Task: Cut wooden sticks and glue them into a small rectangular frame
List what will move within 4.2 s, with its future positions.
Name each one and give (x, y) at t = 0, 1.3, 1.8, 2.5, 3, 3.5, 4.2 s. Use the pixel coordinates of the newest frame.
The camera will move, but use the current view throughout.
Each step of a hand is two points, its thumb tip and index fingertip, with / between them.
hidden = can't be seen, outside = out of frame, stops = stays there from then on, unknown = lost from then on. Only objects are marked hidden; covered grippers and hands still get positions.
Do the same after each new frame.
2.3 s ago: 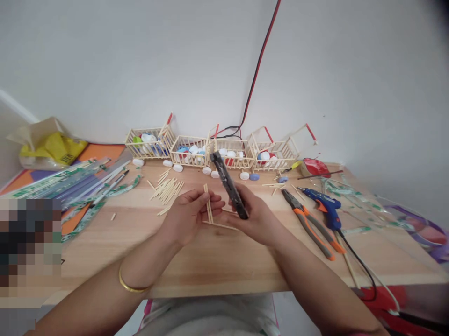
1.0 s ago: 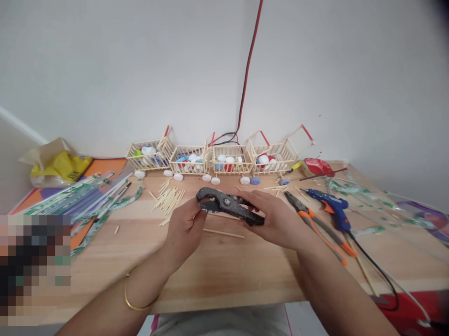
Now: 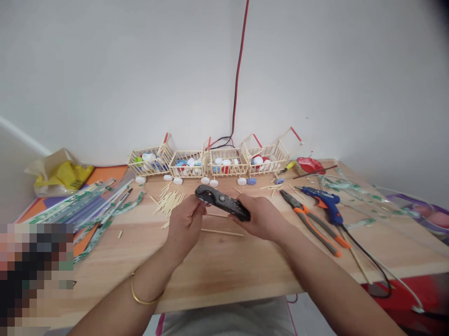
black cutting pliers: (223, 201) (242, 182) (226, 201) (225, 201) (230, 191) (272, 213) hidden
medium wooden stick: hidden (207, 203) hidden hidden (209, 202) (207, 211) (210, 212)
medium wooden stick: hidden (204, 203) hidden hidden (207, 202) (204, 211) (207, 212)
left hand: (202, 205)/(208, 210) (209, 201)/(213, 196) (210, 203)/(213, 204) (212, 204)/(212, 205) (210, 203)/(214, 202) (208, 201)/(206, 189) (212, 203)/(206, 192)
right hand: (232, 215)/(235, 208) (238, 202)/(243, 203) (236, 215)/(233, 199) (237, 212)/(234, 196) (236, 205)/(243, 199) (277, 227)/(285, 207) (235, 234)/(232, 187)

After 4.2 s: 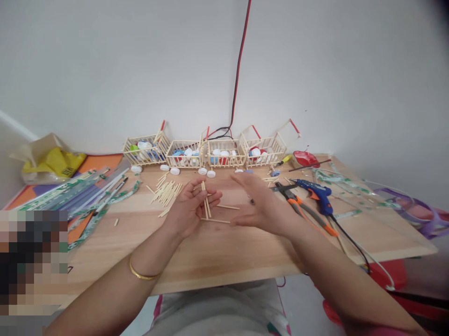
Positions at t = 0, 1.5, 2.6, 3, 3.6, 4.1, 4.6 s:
medium wooden stick: (208, 201) (215, 201) (195, 203) (197, 206) stops
medium wooden stick: (205, 201) (212, 201) (192, 204) (194, 205) (195, 204) (196, 199) (195, 194)
long wooden stick: (227, 207) (227, 207) (216, 205) stops
left hand: (210, 192)/(204, 181) (218, 201)/(214, 202) (196, 203)/(192, 209) (196, 204)/(193, 210) (200, 203)/(196, 209) (198, 202)/(195, 208) (197, 197)/(195, 203)
right hand: (232, 221)/(230, 176) (212, 225)/(208, 183) (231, 206)/(230, 206) (227, 207)/(228, 207) (227, 204)/(228, 206) (229, 203)/(230, 202) (230, 206)/(231, 207)

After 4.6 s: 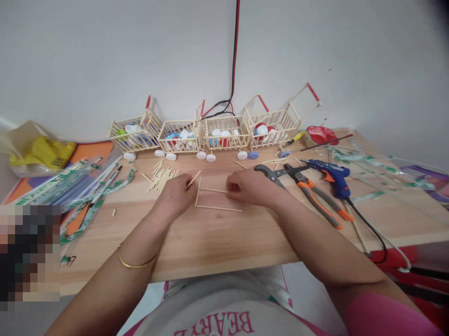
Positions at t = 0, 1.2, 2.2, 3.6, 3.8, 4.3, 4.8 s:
medium wooden stick: (192, 181) (195, 183) (192, 192) (195, 184) (195, 184) (195, 184) (193, 190)
left hand: (195, 185)/(193, 191) (197, 188)/(194, 197) (192, 204)/(191, 206) (197, 189)/(195, 197) (197, 189)/(195, 197) (196, 188)/(193, 198) (197, 195)/(191, 203)
right hand: (232, 193)/(233, 193) (231, 189)/(232, 190) (248, 188)/(247, 192) (235, 190)/(235, 190) (233, 190)/(233, 191) (233, 190)/(233, 190) (229, 207)/(229, 206)

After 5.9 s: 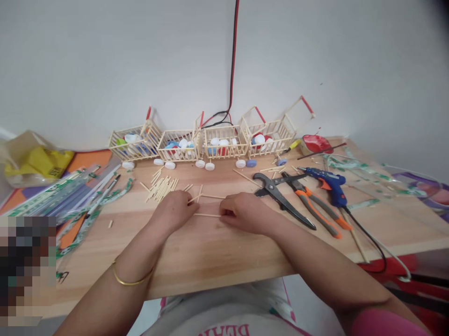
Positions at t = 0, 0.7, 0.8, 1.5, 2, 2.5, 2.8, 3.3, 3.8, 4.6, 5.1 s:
medium wooden stick: (192, 201) (192, 199) (192, 199) (192, 199) (192, 200) (189, 195) (192, 197) (194, 201) (194, 201) (181, 183) (185, 182)
left hand: (196, 204)/(190, 212) (196, 205)/(189, 213) (196, 205)/(189, 213) (195, 205)/(189, 214) (195, 205)/(189, 214) (192, 203)/(191, 210) (194, 203)/(189, 212) (194, 207)/(187, 216) (196, 206)/(188, 216) (177, 191)/(176, 193) (184, 188)/(184, 186)
right hand: (224, 218)/(226, 218) (223, 219)/(225, 217) (223, 219)/(225, 217) (222, 220)/(225, 218) (222, 222)/(226, 217) (229, 210)/(230, 210) (229, 216)/(230, 215) (227, 217)/(229, 219) (226, 217)/(228, 219) (235, 200)/(237, 201) (246, 187)/(245, 190)

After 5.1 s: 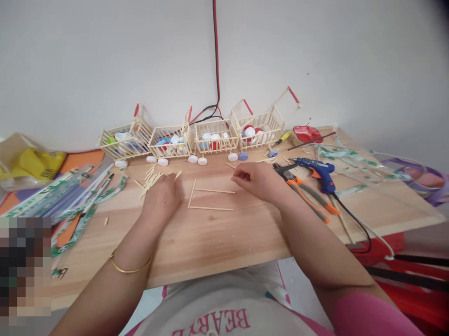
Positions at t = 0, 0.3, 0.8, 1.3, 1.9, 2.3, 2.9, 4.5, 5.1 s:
medium wooden stick: (177, 176) (190, 178) (210, 203) (183, 184) (176, 190) stops
long wooden stick: hidden hidden (161, 191) (161, 191) (161, 191) (164, 188) (169, 183) (169, 198) (169, 198)
left hand: (176, 182)/(177, 181) (188, 184)/(191, 180) (217, 201)/(216, 202) (184, 189)/(184, 187) (201, 200)/(204, 203) unknown
right hand: (237, 179)/(236, 181) (237, 180)/(236, 183) (214, 192)/(218, 194) (227, 175)/(228, 179) (241, 186)/(241, 190) (240, 185)/(240, 189) (240, 182)/(239, 185) (228, 185)/(227, 188) (229, 182)/(228, 185)

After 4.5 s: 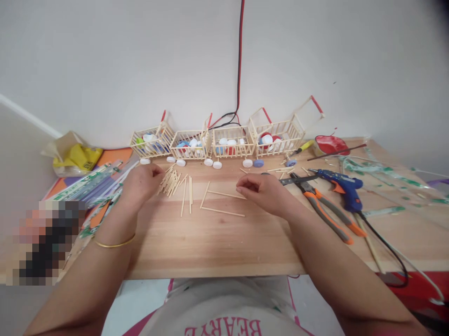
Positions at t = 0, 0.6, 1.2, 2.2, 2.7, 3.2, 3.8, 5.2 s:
short wooden stick: hidden (183, 170) (242, 183) (247, 207) stops
left hand: (164, 176)/(164, 179) (183, 175)/(181, 180) (241, 190)/(242, 195) (238, 213)/(237, 218) (238, 212)/(236, 218) (238, 212)/(237, 218) (239, 213)/(239, 214) (62, 187)/(62, 187)
right hand: (241, 190)/(240, 193) (242, 187)/(241, 190) (243, 184)/(246, 188) (244, 204)/(249, 207) (244, 204)/(250, 207) (244, 204)/(250, 207) (252, 204)/(253, 202) (262, 182)/(262, 176)

